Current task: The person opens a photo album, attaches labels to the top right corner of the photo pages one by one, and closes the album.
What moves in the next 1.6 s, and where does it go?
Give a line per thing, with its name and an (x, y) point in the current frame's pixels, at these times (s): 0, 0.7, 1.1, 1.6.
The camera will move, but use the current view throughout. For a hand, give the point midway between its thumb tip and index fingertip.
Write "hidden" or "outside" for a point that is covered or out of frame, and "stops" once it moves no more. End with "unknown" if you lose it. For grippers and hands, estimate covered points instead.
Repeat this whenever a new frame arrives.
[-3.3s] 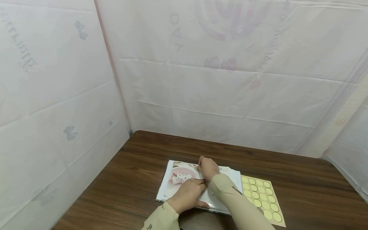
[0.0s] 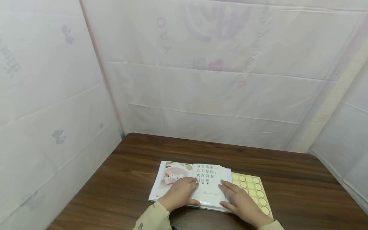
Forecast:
left hand: (194, 196) (199, 196) (209, 198) (208, 201)
right hand: (214, 195) (214, 194) (214, 194) (228, 186)

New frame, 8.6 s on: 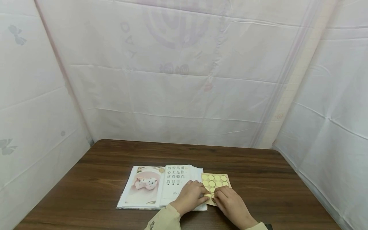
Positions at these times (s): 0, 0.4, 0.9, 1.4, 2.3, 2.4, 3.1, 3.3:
left hand: (205, 198) (205, 198) (205, 198) (206, 199) (203, 200) (200, 198) (181, 198) (181, 199)

